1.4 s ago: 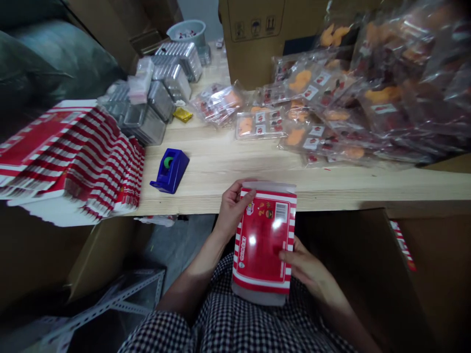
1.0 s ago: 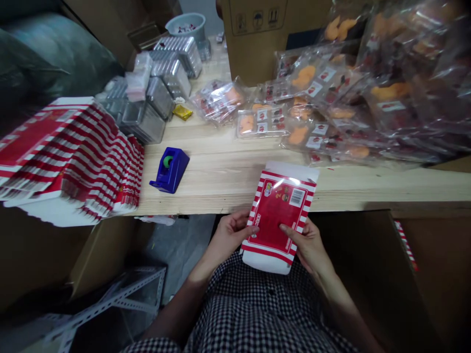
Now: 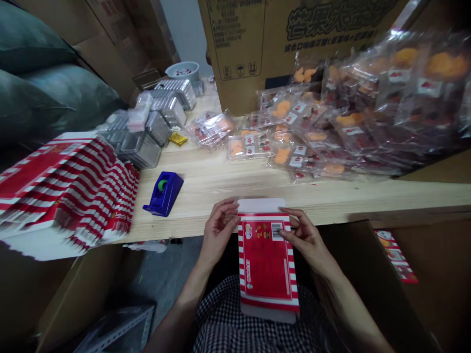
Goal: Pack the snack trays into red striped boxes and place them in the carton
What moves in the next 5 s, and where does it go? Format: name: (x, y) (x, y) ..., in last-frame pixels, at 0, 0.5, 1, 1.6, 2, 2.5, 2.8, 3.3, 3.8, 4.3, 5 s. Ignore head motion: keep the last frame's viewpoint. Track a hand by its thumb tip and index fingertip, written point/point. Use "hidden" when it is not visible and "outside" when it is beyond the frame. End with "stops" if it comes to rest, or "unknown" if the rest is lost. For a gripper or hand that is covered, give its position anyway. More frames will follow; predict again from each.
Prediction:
red striped box: (267, 260) (263, 259) (263, 264) (260, 265) (260, 267) (262, 266) (262, 265) (262, 267) (258, 267) (261, 269) (258, 234)
left hand: (239, 217)/(239, 207) (236, 220)/(232, 216) (238, 218)/(250, 219) (255, 232)/(262, 220) (256, 225)/(266, 218) (261, 223)/(269, 219) (263, 224)/(272, 216) (258, 226)/(272, 220) (239, 228)/(246, 220) (240, 247)/(244, 225) (231, 214)/(243, 208)
right hand: (282, 230)/(282, 211) (282, 221)/(276, 217) (278, 222)/(277, 202) (273, 226)/(265, 210) (276, 227)/(268, 209) (275, 218)/(272, 220) (277, 222)/(272, 219) (278, 225)/(270, 219) (275, 225)/(268, 219) (276, 227)/(270, 221) (293, 221)/(283, 216)

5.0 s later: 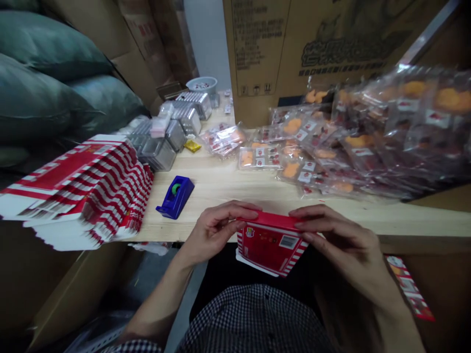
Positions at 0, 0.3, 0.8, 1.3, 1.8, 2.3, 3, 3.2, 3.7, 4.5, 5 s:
red striped box: (271, 243) (249, 260) (247, 266) (247, 267) (245, 261) (262, 253) (262, 256) (266, 259) (272, 245) (262, 219) (262, 218)
left hand: (246, 222)/(257, 217) (232, 237)/(237, 212) (176, 210)/(167, 207) (159, 203)/(162, 207) (160, 216)/(160, 221) (260, 239)/(251, 221) (251, 243)/(248, 228) (253, 248)/(264, 238) (251, 247)/(255, 227) (247, 237)/(261, 230) (249, 204)/(257, 201)
right hand: (305, 233)/(296, 228) (277, 252)/(264, 242) (275, 252)/(267, 244) (276, 254)/(269, 241) (278, 252)/(272, 244) (281, 256)/(269, 245) (281, 259)/(271, 249) (283, 261)/(271, 250) (313, 224)/(311, 217) (275, 242)/(277, 209) (264, 240)/(262, 203)

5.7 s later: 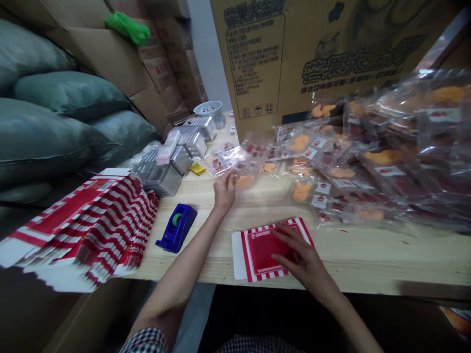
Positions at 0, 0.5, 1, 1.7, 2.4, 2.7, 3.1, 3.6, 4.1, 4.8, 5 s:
red striped box: (272, 250) (270, 259) (266, 259) (271, 257) (272, 264) (275, 263) (274, 260) (274, 259) (274, 257) (278, 254) (272, 218)
clear wrapped snack tray: (247, 165) (257, 259) (198, 291) (205, 279) (202, 277) (209, 268) (223, 262) (230, 257) (235, 254) (241, 241) (246, 238)
left hand: (234, 175)/(237, 171) (198, 246)/(200, 222) (186, 310)/(186, 294) (198, 288)/(203, 275) (197, 286)/(199, 280) (203, 276)/(204, 270) (221, 266)/(220, 259) (228, 252)/(230, 249) (232, 255)/(239, 245) (245, 264)/(257, 241) (248, 242)/(225, 210)
right hand: (276, 257)/(274, 232) (284, 260)/(281, 230) (282, 307)/(266, 231) (271, 282)/(250, 232) (270, 288)/(249, 239) (271, 285)/(251, 238) (270, 281)/(252, 235) (268, 281)/(252, 233) (265, 279)/(253, 232) (266, 270)/(262, 224) (256, 241)/(295, 203)

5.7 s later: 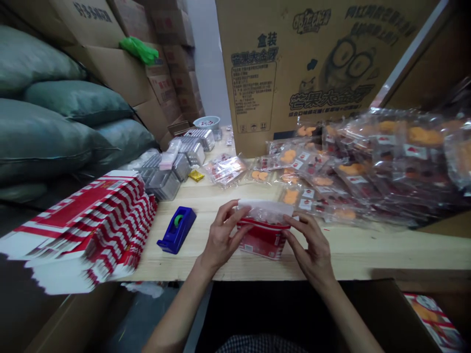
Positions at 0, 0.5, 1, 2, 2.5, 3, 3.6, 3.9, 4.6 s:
red striped box: (263, 229) (262, 229) (266, 228) (264, 230) (261, 231) (252, 241) (263, 232) stops
left hand: (246, 227)/(248, 211) (248, 227)/(250, 213) (268, 235)/(270, 216) (263, 238)/(267, 223) (259, 237)/(260, 221) (236, 223)/(227, 208) (242, 229)/(246, 212) (241, 227)/(246, 218) (242, 222)/(237, 211)
right hand: (287, 232)/(283, 218) (284, 223)/(283, 230) (296, 226)/(297, 207) (280, 236)/(273, 223) (283, 235)/(285, 218) (277, 228)/(273, 225) (288, 227)/(284, 224) stops

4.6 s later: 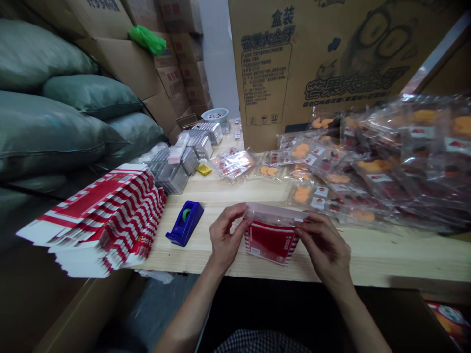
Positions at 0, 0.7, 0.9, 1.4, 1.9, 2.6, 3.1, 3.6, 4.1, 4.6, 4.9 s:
red striped box: (272, 234) (272, 260) (271, 256) (279, 327) outside outside outside outside outside stops
left hand: (250, 220)/(245, 208) (251, 221)/(252, 224) (251, 227)/(253, 229) (254, 262)/(250, 260) (254, 279)/(253, 287) (266, 291)/(276, 292) (262, 289)/(274, 286) (276, 287)/(278, 292) (275, 284)/(282, 283) (280, 285)/(276, 290) (279, 282)/(284, 289)
right hand: (300, 229)/(297, 227) (295, 226)/(295, 229) (300, 235)/(300, 238) (297, 266)/(302, 252) (293, 289)/(292, 293) (283, 292)/(280, 285) (292, 290)/(286, 282) (280, 286)/(283, 284) (287, 280)/(287, 279) (284, 284)/(287, 282) (287, 284)/(284, 283)

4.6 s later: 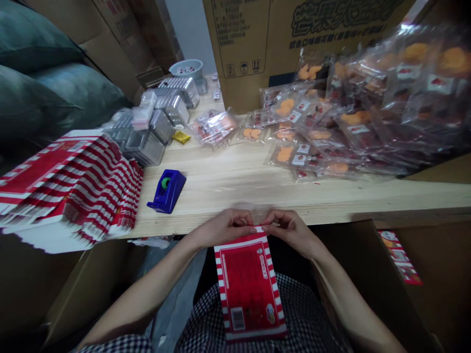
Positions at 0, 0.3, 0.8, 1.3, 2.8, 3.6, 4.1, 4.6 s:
red striped box: (250, 283) (250, 282) (252, 285) (250, 287) (250, 252) (242, 263) (235, 258) (230, 252)
left hand: (258, 232)/(255, 236) (257, 229)/(262, 235) (240, 234)/(253, 232) (233, 240)/(239, 234) (170, 210)/(150, 203) (150, 209)/(151, 217) (211, 251)/(216, 244) (228, 243)/(212, 225)
right hand: (262, 230)/(265, 229) (265, 230)/(263, 230) (270, 230)/(272, 232) (266, 232)/(268, 235) (270, 241)/(264, 230) (260, 248)/(255, 236) (244, 252)/(245, 255) (239, 247)/(236, 253)

